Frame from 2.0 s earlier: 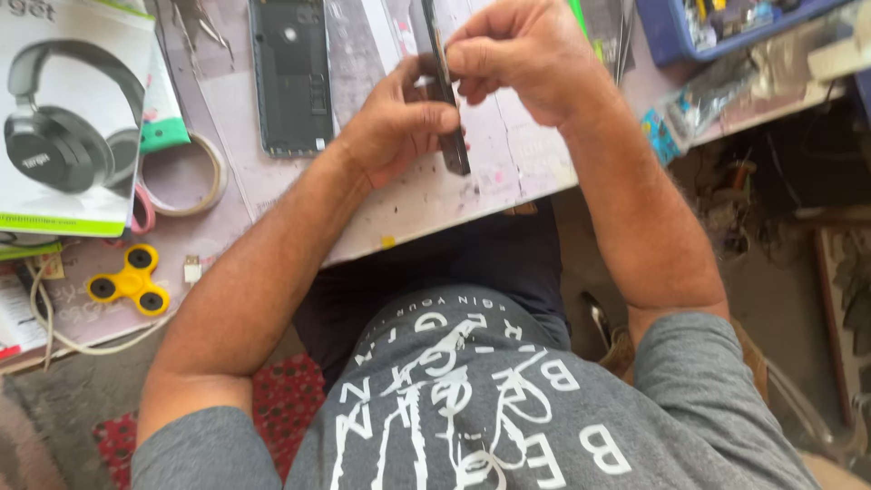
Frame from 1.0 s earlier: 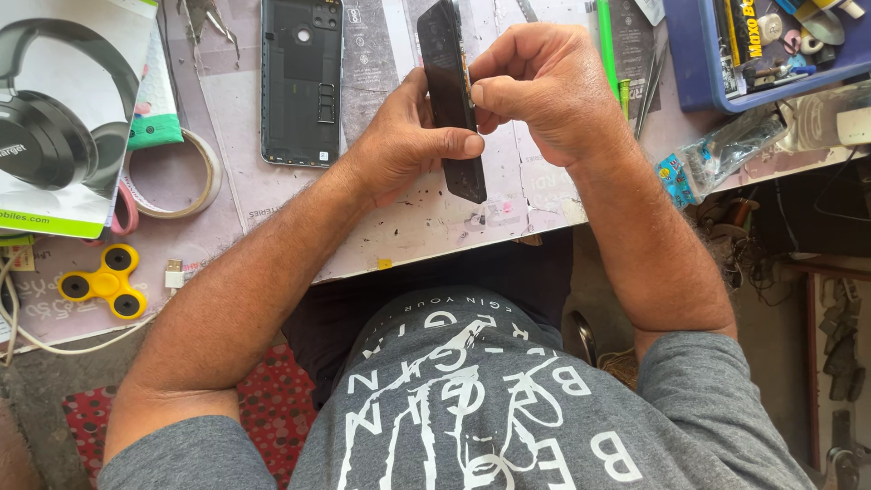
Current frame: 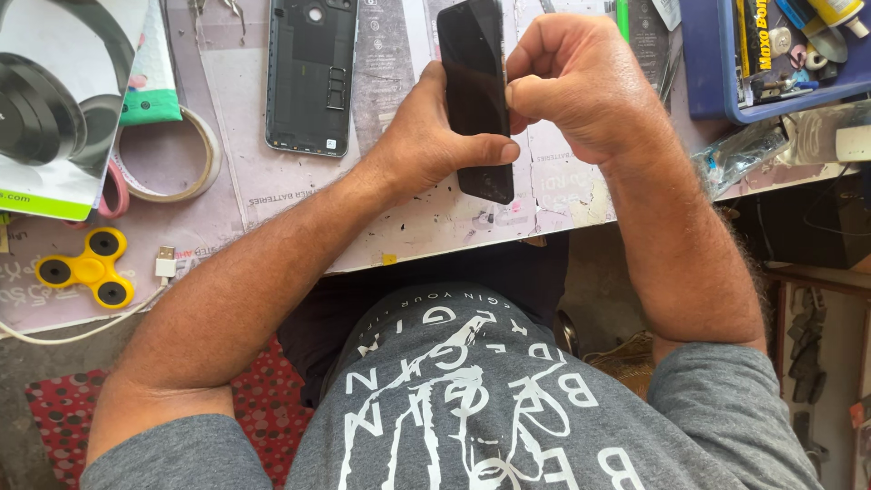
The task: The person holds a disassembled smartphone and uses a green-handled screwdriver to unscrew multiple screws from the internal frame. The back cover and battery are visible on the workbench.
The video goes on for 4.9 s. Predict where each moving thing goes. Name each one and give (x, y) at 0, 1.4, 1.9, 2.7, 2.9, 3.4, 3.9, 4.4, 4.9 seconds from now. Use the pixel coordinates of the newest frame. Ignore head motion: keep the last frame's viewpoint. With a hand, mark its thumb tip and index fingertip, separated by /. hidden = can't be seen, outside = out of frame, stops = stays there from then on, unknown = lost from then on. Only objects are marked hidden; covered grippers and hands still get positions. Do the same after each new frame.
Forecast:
left hand: (512, 153)/(478, 84) (511, 152)/(473, 82) (513, 151)/(472, 82) (510, 152)/(473, 81) (511, 152)/(471, 83) (509, 147)/(472, 81) (494, 132)/(470, 71) (497, 138)/(470, 74) (496, 140)/(470, 76)
right hand: (508, 93)/(510, 77) (505, 94)/(506, 75) (509, 91)/(506, 73) (504, 91)/(504, 73) (506, 90)/(505, 73) (508, 89)/(504, 73) (502, 71)/(498, 58) (504, 82)/(497, 68) (497, 88)/(497, 67)

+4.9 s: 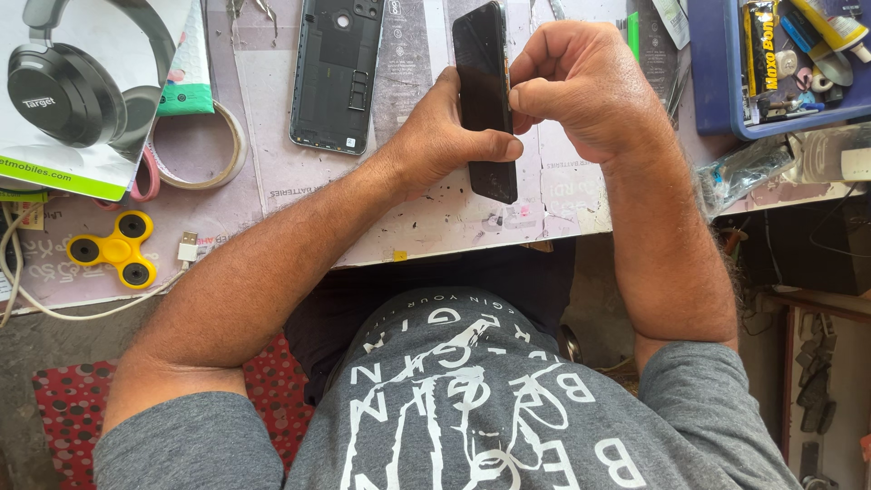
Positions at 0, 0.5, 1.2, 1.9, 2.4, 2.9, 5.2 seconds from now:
black smartphone without back cover: (486, 102) (487, 102) (488, 103) (513, 109) (508, 117) (509, 113) (471, 139)
left hand: (510, 147)/(486, 87) (517, 151)/(485, 91) (520, 150)/(487, 92) (506, 122)/(512, 86) (499, 118)/(504, 83) (482, 72)/(492, 65) (449, 132)/(425, 137)
right hand: (513, 98)/(513, 79) (515, 98)/(519, 82) (520, 97)/(516, 81) (545, 24)/(529, 55) (523, 72)/(511, 55) (511, 149)/(522, 106) unknown

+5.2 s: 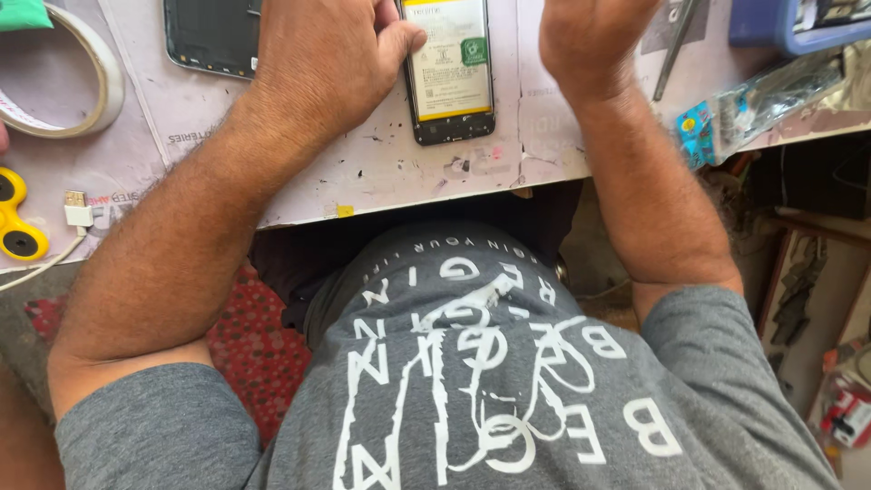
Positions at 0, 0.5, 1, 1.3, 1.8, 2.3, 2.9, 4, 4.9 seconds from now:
black smartphone without back cover: (448, 48) (450, 30) (441, 34) (445, 34) (447, 21) (445, 21) (440, 25) (436, 17) (446, 31)
left hand: (420, 37)/(390, 44) (411, 61)/outside (417, 80)/outside (430, 89)/outside (433, 90)/outside (435, 89)/outside (437, 92)/outside unknown

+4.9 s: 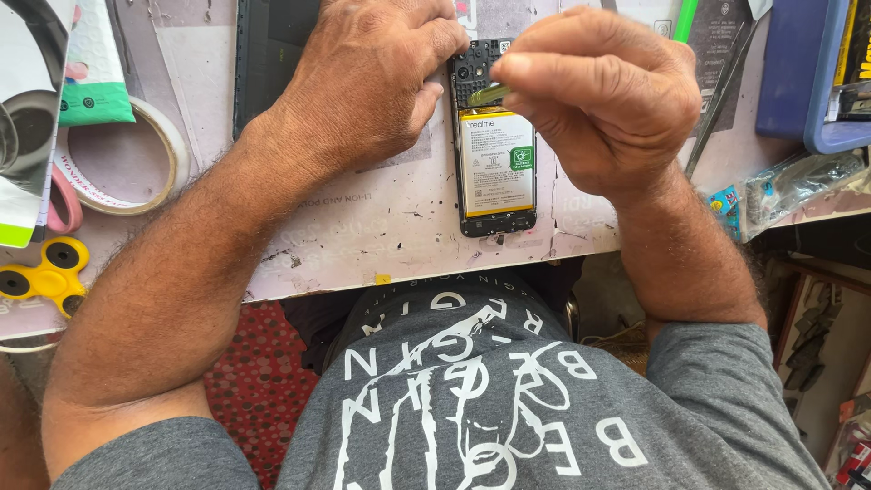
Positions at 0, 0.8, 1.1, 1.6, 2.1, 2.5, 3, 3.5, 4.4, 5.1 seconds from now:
black smartphone without back cover: (494, 137) (507, 154) (506, 153) (507, 150) (495, 130) stops
green-handled screwdriver: (493, 94) (506, 103) (504, 104) (502, 107) (493, 86) (494, 84) (491, 87) (493, 82) (489, 87) (492, 73)
left hand: (431, 80)/(451, 48) (445, 82)/(476, 46) (440, 76)/(471, 46) (446, 75)/(472, 43) (440, 77)/(458, 50) (437, 74)/(457, 45) (439, 73)/(458, 42) stops
right hand: (499, 101)/(506, 70) (511, 109)/(523, 78) (521, 104)/(527, 82) (509, 110)/(513, 81) (498, 90)/(501, 67) (502, 85)/(504, 65) (498, 91)/(504, 66) (494, 84)/(501, 59) (492, 89)/(499, 65) (499, 71)/(499, 44)

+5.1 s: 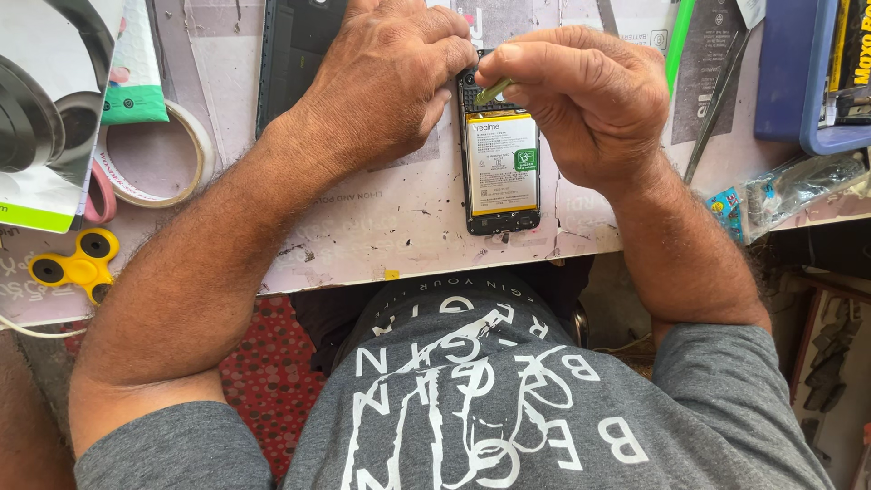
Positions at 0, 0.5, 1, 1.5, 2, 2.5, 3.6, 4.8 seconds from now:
green-handled screwdriver: (498, 88) (524, 76) (565, 43) (570, 20) (547, 22) (547, 33) (530, 49) (524, 55)
left hand: (452, 89)/(467, 62) (442, 96)/(466, 75) (352, 71)/(354, 63) (439, 66)/(430, 53) (432, 41)/(423, 47) (280, 19)/(278, 12) (462, 119)/(460, 60) (473, 135)/(463, 52)
right hand: (505, 87)/(505, 62) (524, 75)/(537, 40) (582, 40)/outside (588, 18)/outside (561, 15)/outside (563, 26)/outside (536, 49)/(584, 13) (532, 57)/(574, 21)

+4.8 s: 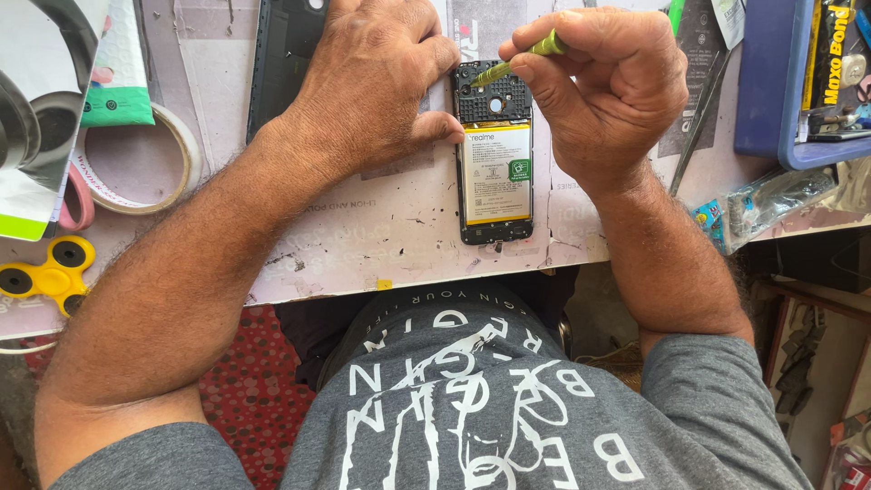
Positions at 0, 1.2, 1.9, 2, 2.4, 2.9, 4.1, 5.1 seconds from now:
green-handled screwdriver: (517, 60) (494, 65) (491, 70) (495, 62) (493, 63) (490, 68) (495, 64) (488, 72)
right hand: (524, 63)/(566, 28) (492, 69)/(504, 31) (492, 71)/(504, 45) (490, 75)/(500, 44) (495, 62)/(502, 38) (493, 65)/(503, 40) (502, 58)/(509, 42) (488, 78)/(500, 50)

